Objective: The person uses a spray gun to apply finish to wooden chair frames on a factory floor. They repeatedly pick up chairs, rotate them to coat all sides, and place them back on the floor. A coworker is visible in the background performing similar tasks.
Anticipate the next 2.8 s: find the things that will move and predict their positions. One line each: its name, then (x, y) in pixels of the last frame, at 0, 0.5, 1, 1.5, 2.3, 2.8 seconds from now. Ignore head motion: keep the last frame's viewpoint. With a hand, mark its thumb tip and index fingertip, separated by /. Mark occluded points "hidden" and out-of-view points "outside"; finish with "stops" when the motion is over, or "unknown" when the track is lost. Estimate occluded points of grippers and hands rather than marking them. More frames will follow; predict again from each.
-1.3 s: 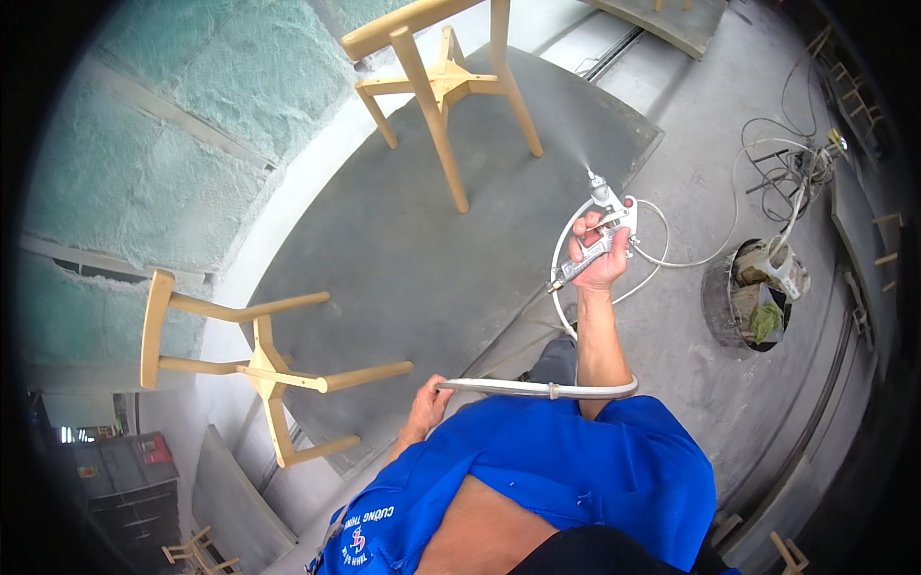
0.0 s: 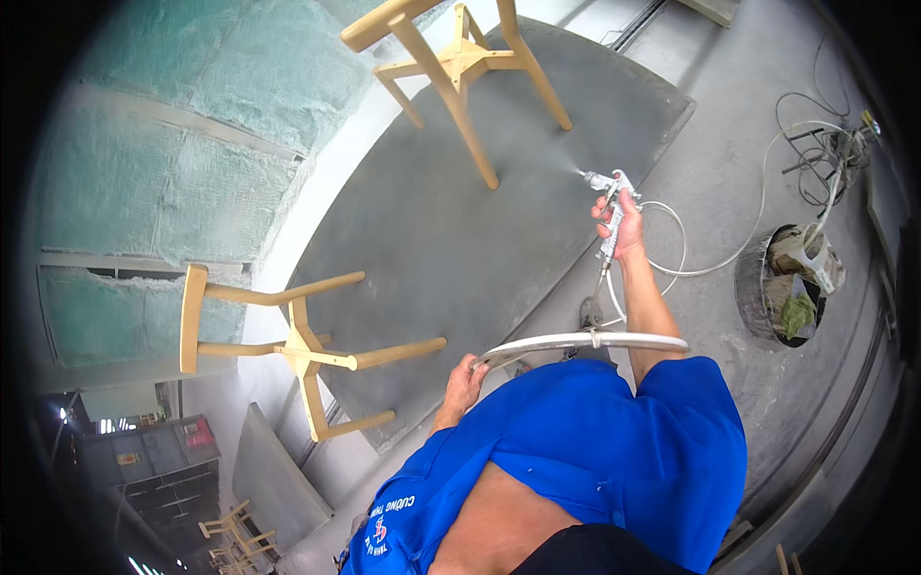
silver spray gun: (616, 201) (500, 239) (413, 241) (497, 236) (661, 60) hidden
white spray hose: (594, 339) (523, 343) (499, 385) (526, 382) (702, 333) (705, 321)
left hand: (487, 365)/(480, 365) (450, 402)/(450, 401) (450, 378)/(452, 378) (462, 372)/(463, 370) (588, 320)/(581, 313) (573, 340)/(574, 300)
right hand: (626, 187)/(610, 180) (495, 242)/(496, 216) (432, 261)/(401, 238) (516, 263)/(476, 230) (658, 90)/(606, 20) unknown

